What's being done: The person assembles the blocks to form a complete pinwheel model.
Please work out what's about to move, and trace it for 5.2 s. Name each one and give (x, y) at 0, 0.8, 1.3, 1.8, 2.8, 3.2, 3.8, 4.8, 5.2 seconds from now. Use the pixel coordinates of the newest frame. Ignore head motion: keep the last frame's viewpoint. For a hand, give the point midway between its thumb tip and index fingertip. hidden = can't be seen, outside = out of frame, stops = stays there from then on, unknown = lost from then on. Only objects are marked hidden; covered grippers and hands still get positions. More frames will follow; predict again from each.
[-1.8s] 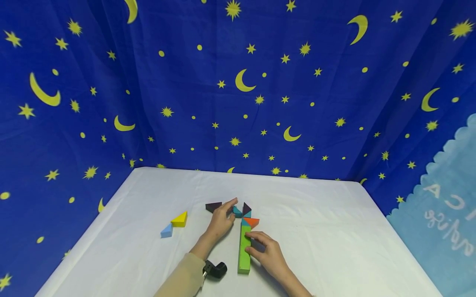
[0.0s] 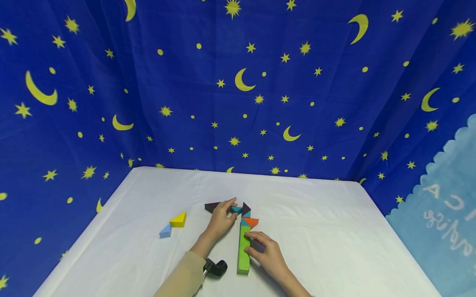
dark purple triangular block: (211, 206) (211, 206) (211, 206) (213, 206) (226, 207) (230, 208) (232, 208) stops
left hand: (234, 207) (235, 210) (234, 209) (215, 199) (223, 204) (227, 205) stops

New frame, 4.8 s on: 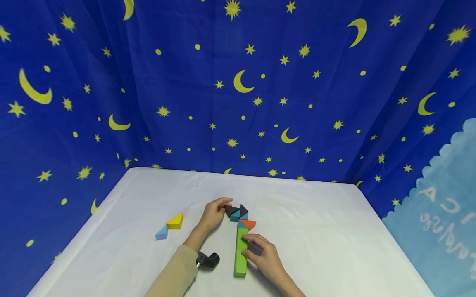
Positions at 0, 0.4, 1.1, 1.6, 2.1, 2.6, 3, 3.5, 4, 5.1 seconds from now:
left hand: (226, 205) (226, 206) (229, 205) (231, 210) (231, 210) (229, 208) (229, 208) (232, 208) (209, 203) (157, 234)

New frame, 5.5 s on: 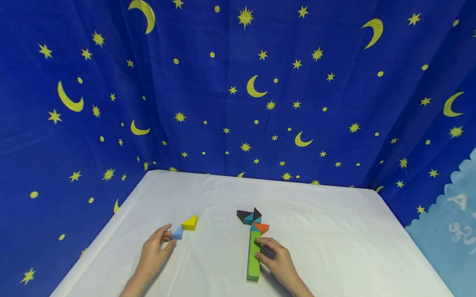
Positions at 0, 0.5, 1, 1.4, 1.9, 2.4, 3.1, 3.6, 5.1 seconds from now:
light blue triangular block: (178, 234) (177, 233) (178, 236) (195, 229) (234, 225) (242, 225) (242, 223) (242, 223) (246, 222)
left hand: (171, 233) (170, 232) (169, 233) (187, 227) (227, 219) (235, 218) (240, 221) (239, 223) (241, 220)

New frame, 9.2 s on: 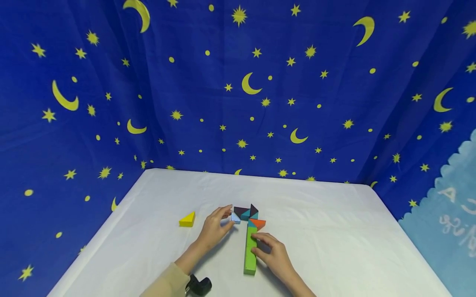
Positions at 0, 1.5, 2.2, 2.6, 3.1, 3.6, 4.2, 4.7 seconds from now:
dark purple triangular block: (240, 210) (240, 210) (240, 210) (240, 210) (240, 210) (240, 210) (241, 210) (230, 209)
light blue triangular block: (235, 218) (239, 221) (242, 221) (242, 221) (238, 231) stops
left hand: (231, 215) (240, 220) (240, 218) (241, 219) (237, 228) (239, 206) (238, 208) (228, 206)

